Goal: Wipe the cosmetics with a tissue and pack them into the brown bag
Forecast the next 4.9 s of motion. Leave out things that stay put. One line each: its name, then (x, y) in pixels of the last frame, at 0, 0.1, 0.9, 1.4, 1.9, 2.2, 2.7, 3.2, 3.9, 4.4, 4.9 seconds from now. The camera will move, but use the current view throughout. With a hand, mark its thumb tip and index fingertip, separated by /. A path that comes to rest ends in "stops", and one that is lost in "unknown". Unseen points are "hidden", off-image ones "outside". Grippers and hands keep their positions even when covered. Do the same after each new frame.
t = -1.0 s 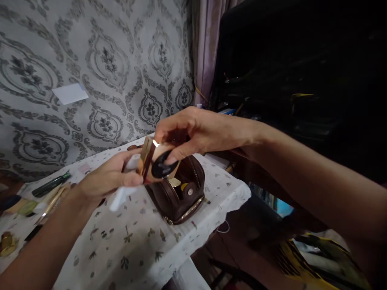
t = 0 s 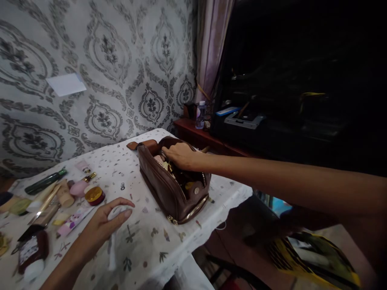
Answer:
white tissue: (114, 228) (115, 230) (121, 239) (121, 241) (121, 240) (120, 240) (102, 249) (24, 281) (16, 276) (31, 274) (20, 268)
pink tube with purple print: (73, 222) (73, 222) (73, 222) (73, 222) (73, 222) (73, 222) (73, 222) (73, 222) (70, 240) (73, 245) (71, 248)
left hand: (133, 209)/(133, 208) (133, 211)/(133, 211) (135, 222)/(137, 223) (135, 225)/(135, 223) (132, 222)/(134, 221) (133, 224)/(134, 222) (113, 230)/(113, 233) (33, 260)/(35, 262) (21, 265)/(27, 259) (15, 273)/(32, 258) (28, 260)/(36, 251)
right hand: (171, 156)/(167, 153) (172, 157)/(167, 153) (182, 165)/(171, 159) (183, 168)/(170, 160) (184, 165)/(174, 159) (179, 161)/(174, 158) (141, 166)/(138, 161) unknown

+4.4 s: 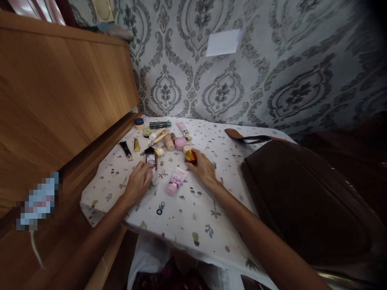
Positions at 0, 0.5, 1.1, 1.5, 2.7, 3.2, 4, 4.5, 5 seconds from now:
white tissue: (154, 176) (156, 170) (173, 180) (171, 173) hidden hidden (169, 170) (170, 165) (188, 172)
pink tube with purple print: (177, 180) (175, 181) (176, 187) (178, 183) hidden hidden (182, 176) (187, 172) (195, 175)
left hand: (151, 170)/(155, 168) (161, 169)/(163, 167) (177, 179)/(178, 181) (171, 168)/(172, 169) (165, 174)/(168, 173) (167, 179)/(175, 170) (172, 172)/(171, 171) (170, 169)/(173, 156) (184, 177)/(191, 172)
right hand: (189, 162)/(192, 150) (183, 175)/(186, 169) (174, 191)/(178, 167) (180, 189)/(179, 172) unknown

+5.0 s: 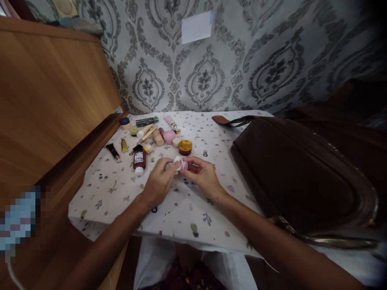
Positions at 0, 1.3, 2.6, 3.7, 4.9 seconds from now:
white tissue: (177, 164) (166, 160) (169, 164) (169, 170) (176, 166)
pink tube with purple print: (183, 165) (176, 163) (178, 166) (175, 170) (181, 169)
left hand: (173, 169)/(180, 164) (165, 167)/(171, 160) (167, 170)/(174, 160) (164, 174)/(171, 166) (175, 170)/(181, 167)
right hand: (177, 171)/(181, 161) (178, 168)/(181, 164) (178, 167)/(178, 162) (175, 175)/(176, 168) (176, 174)/(180, 166)

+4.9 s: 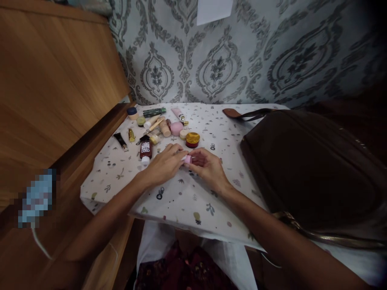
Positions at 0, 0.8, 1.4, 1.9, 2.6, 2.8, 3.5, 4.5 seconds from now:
white tissue: (183, 157) (161, 154) (171, 153) (171, 153) (172, 153) (172, 153) (175, 116) hidden
pink tube with purple print: (187, 160) (178, 157) (186, 152) (186, 154) (186, 153) stops
left hand: (181, 160)/(188, 158) (168, 147)/(159, 155) (166, 152)/(171, 152) (170, 152)/(173, 154) (173, 153)/(176, 154) (173, 153)/(176, 154) (171, 120)/(178, 116) (157, 114)/(155, 111)
right hand: (182, 164)/(187, 157) (189, 155)/(189, 151) (194, 151)/(195, 151) (191, 159)/(198, 162) (190, 159)/(193, 160) stops

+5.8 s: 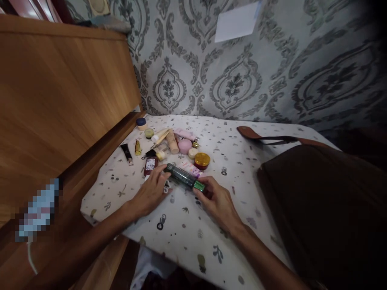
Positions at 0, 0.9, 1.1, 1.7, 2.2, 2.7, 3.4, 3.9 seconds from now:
white tissue: (166, 184) (199, 186) (198, 186) (184, 178) (171, 165) (167, 167) (161, 168) (163, 169)
green bottle: (185, 177) (179, 176) (178, 174) (186, 181) stops
left hand: (169, 186)/(171, 173) (196, 195)/(201, 188) (194, 193)/(197, 187) (180, 182)/(185, 177) (164, 169)/(170, 166) (159, 167)/(165, 163) (160, 170)/(166, 163) (159, 170)/(170, 164)
right hand: (195, 187)/(196, 183) (196, 194)/(198, 193) stops

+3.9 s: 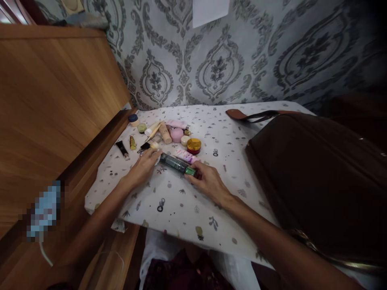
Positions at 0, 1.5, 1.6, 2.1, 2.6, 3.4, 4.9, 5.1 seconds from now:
white tissue: (158, 159) (157, 157) (156, 156) (160, 156) (181, 168) (161, 153) (179, 167) (162, 159)
left hand: (155, 160)/(164, 153) (155, 158)/(158, 152) (156, 158)/(158, 153) (160, 157)/(162, 153) (178, 171)/(184, 167) (159, 156)/(165, 151) (172, 172)/(182, 166) (159, 160)/(166, 156)
right hand: (187, 175)/(191, 174) (187, 172)/(191, 174) (187, 171)/(189, 169) (185, 175)/(182, 164) (186, 176)/(182, 163) (187, 175)/(183, 162) (186, 169)/(180, 165) (184, 173)/(180, 166)

